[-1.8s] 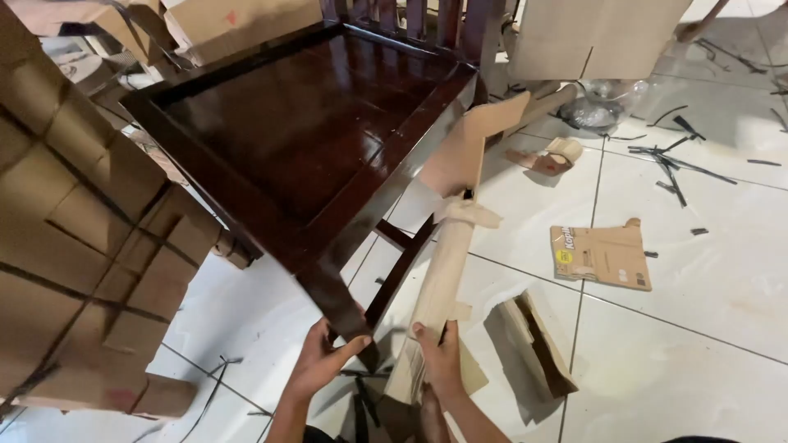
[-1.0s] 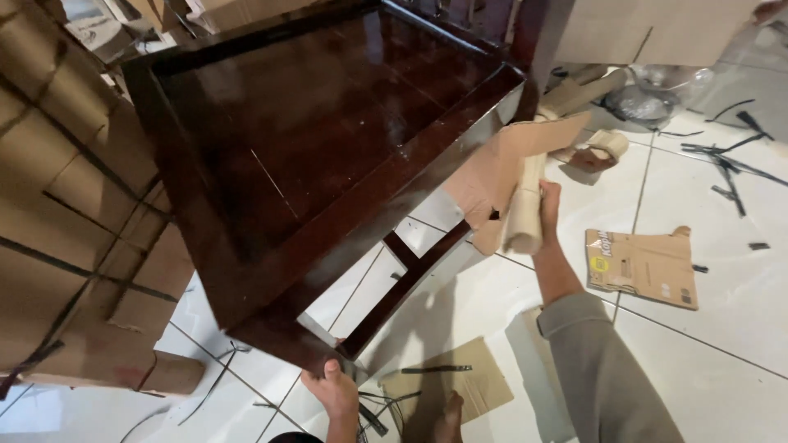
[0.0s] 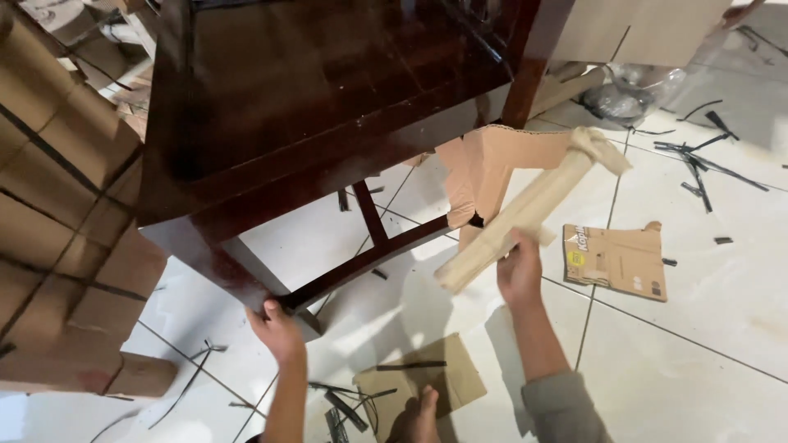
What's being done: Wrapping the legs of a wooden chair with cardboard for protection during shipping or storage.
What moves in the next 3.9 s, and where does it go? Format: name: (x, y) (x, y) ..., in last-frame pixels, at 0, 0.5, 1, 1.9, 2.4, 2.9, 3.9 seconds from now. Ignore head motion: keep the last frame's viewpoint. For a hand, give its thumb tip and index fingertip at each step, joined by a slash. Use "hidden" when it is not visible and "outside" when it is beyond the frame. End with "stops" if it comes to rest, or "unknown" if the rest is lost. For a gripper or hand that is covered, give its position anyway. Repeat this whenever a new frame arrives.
cardboard sleeve with flared end: (523, 215) (426, 291) (390, 273) (410, 248) (401, 243) stops
left hand: (278, 297)/(261, 293) (364, 339)/(383, 353) (375, 343)/(361, 316) (366, 257)/(358, 258) (339, 256)/(326, 219) (363, 280)/(335, 254) (371, 263)/(371, 244)
right hand: (516, 234)/(515, 224) (423, 323)/(403, 300) (423, 303)/(422, 279) (409, 262)/(412, 261) (393, 259)/(396, 271) (425, 270)/(424, 236) (432, 229)/(424, 225)

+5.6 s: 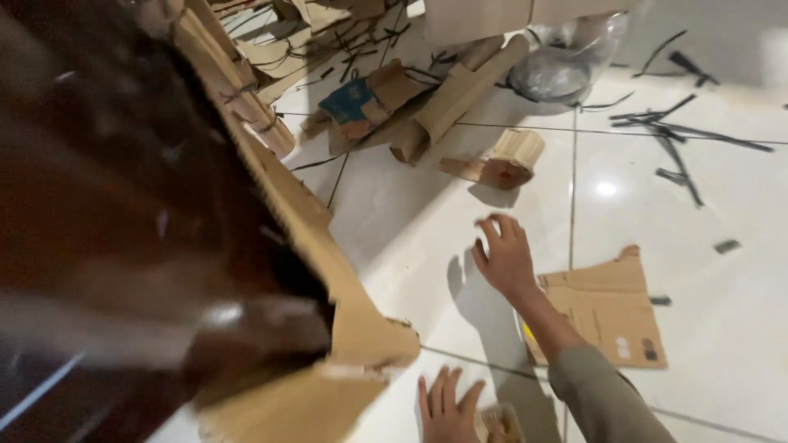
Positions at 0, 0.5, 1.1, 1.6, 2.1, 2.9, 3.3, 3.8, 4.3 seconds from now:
dark wooden chair: (135, 246) (135, 246) (135, 246) (135, 246) (135, 246) (135, 246) (135, 246) (135, 246) (212, 204)
cardboard sleeve with side tab: (483, 80) (483, 80) (466, 127) (491, 278) outside outside outside outside outside
long folded cardboard sleeve: (441, 105) (450, 113) (441, 139) (451, 271) (456, 372) outside outside outside outside
right hand: (477, 244)/(475, 224) (405, 175)/(406, 151) (441, 229)/(427, 203) (446, 376)/(442, 336) (476, 401)/(490, 365) outside outside/(502, 436) outside outside/(477, 413)

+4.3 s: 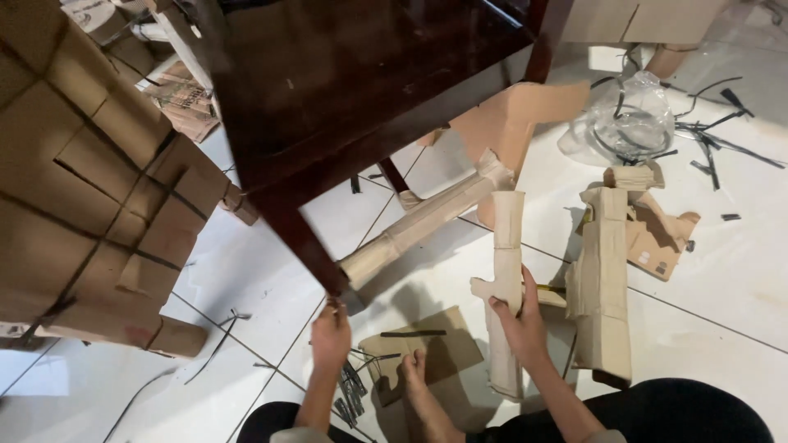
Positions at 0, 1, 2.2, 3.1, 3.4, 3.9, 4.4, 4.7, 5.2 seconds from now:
dark wooden chair: (363, 80) (408, 87) stops
cardboard sleeve with side tab: (506, 293) (472, 322) (451, 324) (456, 306) (451, 303) (454, 264) (449, 267) (450, 258) (446, 259)
left hand: (342, 308)/(345, 317) (442, 327)/(443, 320) (427, 329)/(431, 319) (409, 321)/(396, 315) (432, 330)/(424, 301) (428, 276)/(426, 254) (430, 288)/(425, 268) (425, 278)/(407, 257) (437, 282)/(404, 258)
right hand: (495, 304)/(520, 267) (483, 336)/(474, 316) (478, 331)/(463, 303) (471, 324)/(471, 308) (466, 327)/(467, 306) (467, 277)/(475, 271) (459, 297)/(479, 275) (446, 297)/(479, 268) (451, 298)/(474, 270)

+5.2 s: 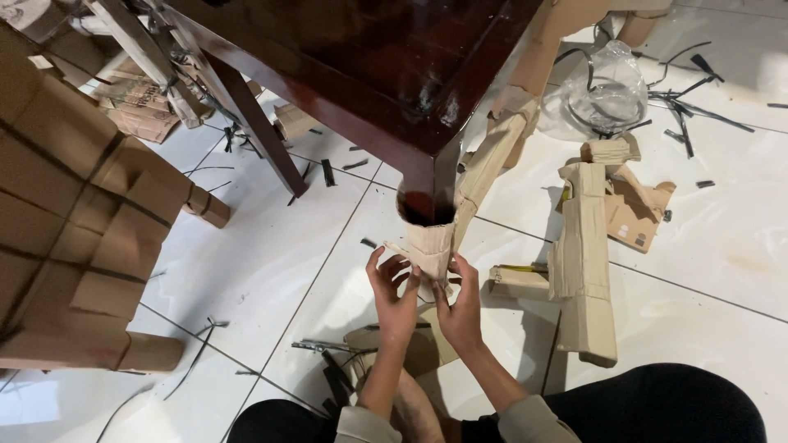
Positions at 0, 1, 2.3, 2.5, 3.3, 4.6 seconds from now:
dark wooden chair: (376, 62) (376, 62) (376, 62) (361, 61) (427, 35) (436, 54)
cardboard sleeve with side tab: (427, 244) (507, 241) (503, 259) (458, 283) (537, 237) (548, 198)
left hand: (420, 268)/(383, 246) (463, 312)/(458, 272) (424, 260)/(407, 224) (432, 265)/(421, 238) (364, 187)/(330, 177) (346, 263)/(337, 253)
right hand: (435, 283)/(457, 252) (482, 294)/(514, 261) (544, 258)/(507, 243) (468, 298)/(473, 281) (484, 243)/(524, 245) (506, 210)/(512, 203)

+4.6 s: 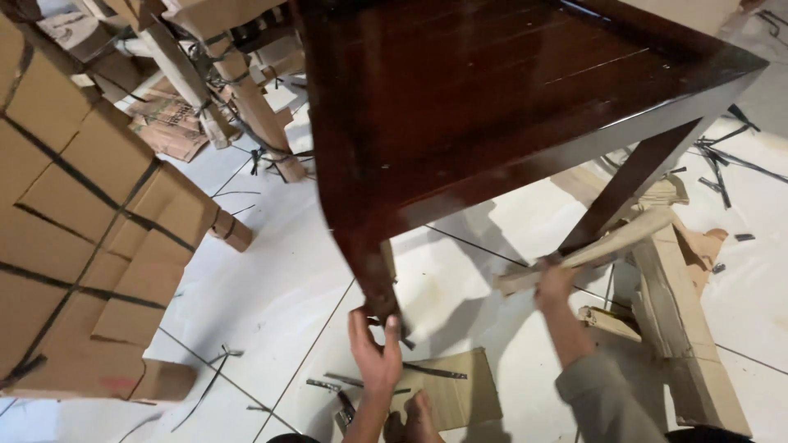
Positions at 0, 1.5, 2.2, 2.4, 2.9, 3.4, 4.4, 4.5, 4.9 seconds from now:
dark wooden chair: (492, 111) (559, 88) (528, 76) (497, 86) (460, 94) stops
cardboard sleeve with side tab: (591, 252) (621, 310) stops
cardboard wrap with blue and yellow print: hidden (495, 242) (495, 242) (495, 242) (495, 242) (477, 238) (465, 246) (466, 247) (463, 239)
left hand: (389, 318)/(378, 306) (436, 209)/(383, 197) (381, 187)/(362, 186) (363, 227)/(341, 229) (389, 270)/(350, 279) (435, 255)/(422, 230) (434, 281)/(432, 255) (435, 279)/(435, 257) (443, 289)/(442, 262)
right hand: (546, 263)/(552, 255) (608, 282)/(680, 273) (585, 269)/(617, 259) (586, 258)/(609, 255) (541, 221)/(598, 209) (472, 251)/(494, 220) (498, 265)/(480, 240) (494, 261)/(475, 239) (490, 242)/(484, 221)

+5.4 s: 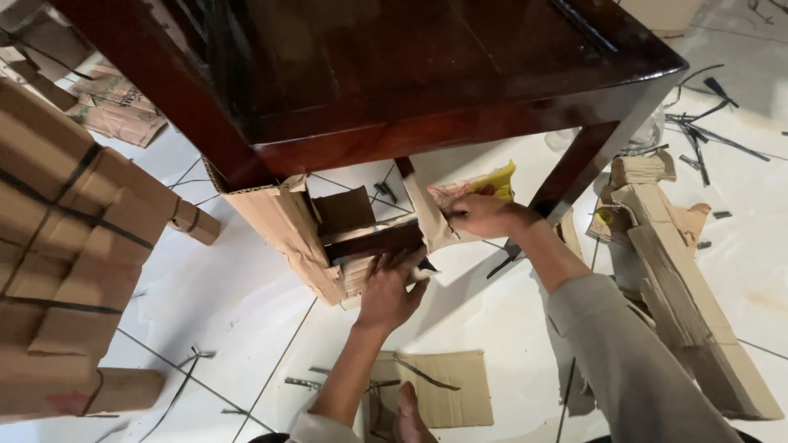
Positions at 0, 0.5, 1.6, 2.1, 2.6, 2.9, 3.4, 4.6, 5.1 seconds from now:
cardboard sleeve with side tab: (569, 240) (569, 240) (569, 240) (569, 240) (581, 283) (577, 320) (521, 325) (433, 246) (426, 246)
cardboard wrap with blue and yellow print: (428, 236) (435, 231) (428, 246) (441, 270) (427, 292) (439, 301) (441, 373) stops
left hand: (426, 285)/(428, 254) (423, 246)/(421, 234) (439, 229)/(403, 238) (448, 302)/(435, 250) (405, 348)/(414, 309) (418, 339)/(418, 332) (451, 418)/(438, 328) (331, 295)/(323, 282) (362, 285)/(343, 280)
right hand: (451, 227)/(467, 236) (452, 217)/(453, 219) (443, 214)/(458, 228) (456, 271)/(471, 259) (568, 315)/(595, 303) (588, 322)/(599, 329) (500, 342)/(526, 328) (510, 225)/(530, 230) (483, 253)/(487, 229)

